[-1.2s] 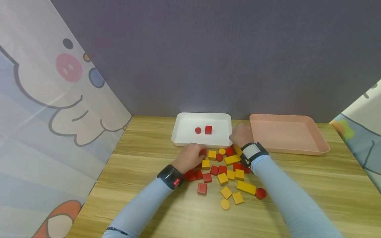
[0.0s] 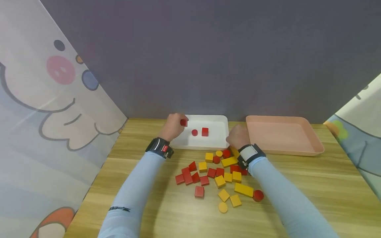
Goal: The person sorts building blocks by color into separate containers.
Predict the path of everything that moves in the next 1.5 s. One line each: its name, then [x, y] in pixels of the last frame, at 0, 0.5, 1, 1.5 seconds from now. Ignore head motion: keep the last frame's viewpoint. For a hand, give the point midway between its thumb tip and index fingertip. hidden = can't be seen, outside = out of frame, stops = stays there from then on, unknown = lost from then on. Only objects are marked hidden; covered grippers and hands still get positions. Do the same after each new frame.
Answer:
red cube block: [183, 122] [186, 130] stops
left hand: [184, 124] [188, 131] [188, 132] [190, 122]

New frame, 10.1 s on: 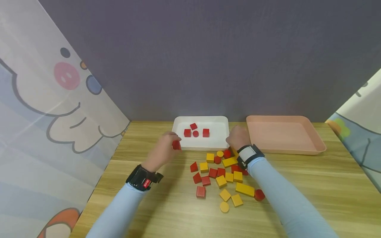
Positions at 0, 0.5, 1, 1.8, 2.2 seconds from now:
long red rectangular block: [176, 145] [181, 120] [185, 121] [187, 130] [187, 130]
left hand: [179, 148] [183, 122] [187, 123] stops

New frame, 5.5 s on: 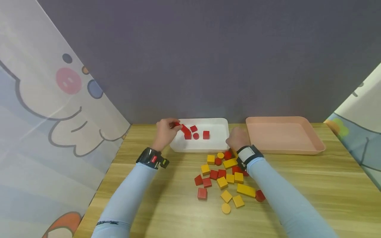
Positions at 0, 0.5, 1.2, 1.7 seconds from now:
red triangular block: [176, 124] [180, 129] [183, 132] [183, 133]
left hand: [180, 126] [180, 131] [182, 134] [183, 133]

